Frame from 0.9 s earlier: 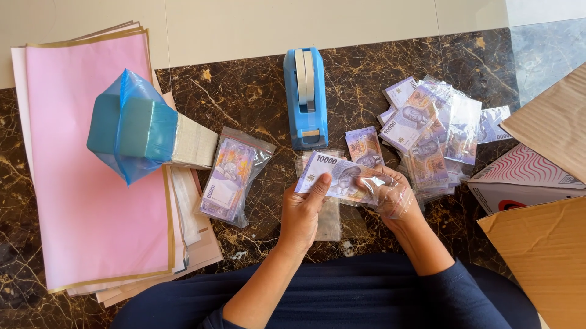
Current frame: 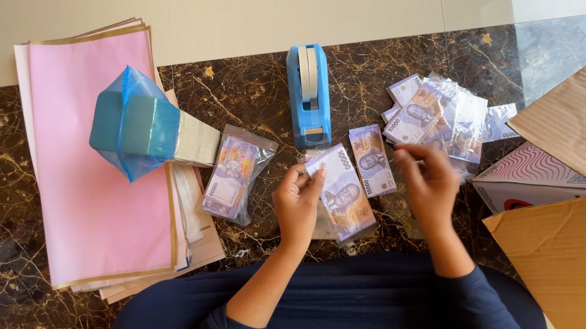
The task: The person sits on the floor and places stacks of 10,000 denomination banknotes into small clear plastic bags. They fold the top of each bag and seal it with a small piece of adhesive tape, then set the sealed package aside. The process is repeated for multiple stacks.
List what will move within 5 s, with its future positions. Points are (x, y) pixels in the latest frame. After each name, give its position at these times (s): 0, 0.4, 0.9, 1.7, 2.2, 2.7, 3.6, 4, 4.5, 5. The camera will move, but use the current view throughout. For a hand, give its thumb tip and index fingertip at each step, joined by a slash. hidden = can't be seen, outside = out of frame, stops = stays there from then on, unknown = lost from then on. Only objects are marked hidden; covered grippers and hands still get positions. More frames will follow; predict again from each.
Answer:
10,000 banknote in clear plastic sleeve: (342, 194) (355, 209) (361, 215) (357, 215) (351, 223) (358, 224) (355, 220) (360, 228) (360, 217) (354, 228)
left hand: (323, 174)/(321, 171) (346, 186)/(347, 182) (350, 199)/(353, 194) (348, 196)/(350, 196) (350, 198)/(354, 201) (347, 198)/(352, 197) (347, 200)/(350, 196) (351, 196)/(357, 196) (349, 192)/(348, 192) (348, 197)/(351, 200)
right hand: (398, 154)/(397, 150) (357, 182)/(357, 178) (354, 184)/(356, 188) (357, 184)/(356, 187) (363, 184)/(364, 190) (354, 185)/(353, 188) (354, 185)/(353, 189) (364, 181)/(364, 184) (356, 184)/(355, 185) (354, 186)/(355, 190)

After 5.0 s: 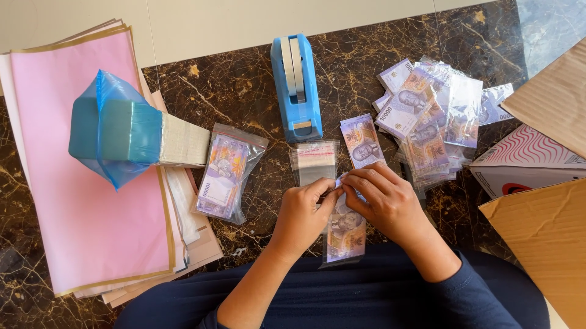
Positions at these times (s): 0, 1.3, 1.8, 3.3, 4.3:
10,000 banknote in clear plastic sleeve: (345, 222) (355, 223) (346, 206) (341, 219) (345, 214)
left hand: (338, 191)/(342, 193) (339, 187)/(343, 190) (334, 182)/(337, 171) (340, 191)/(351, 189) (334, 184)/(340, 174)
right hand: (344, 180)/(344, 184) (364, 163)/(363, 166) (391, 148)/(394, 138) (357, 175)/(355, 181) (361, 171)/(359, 154)

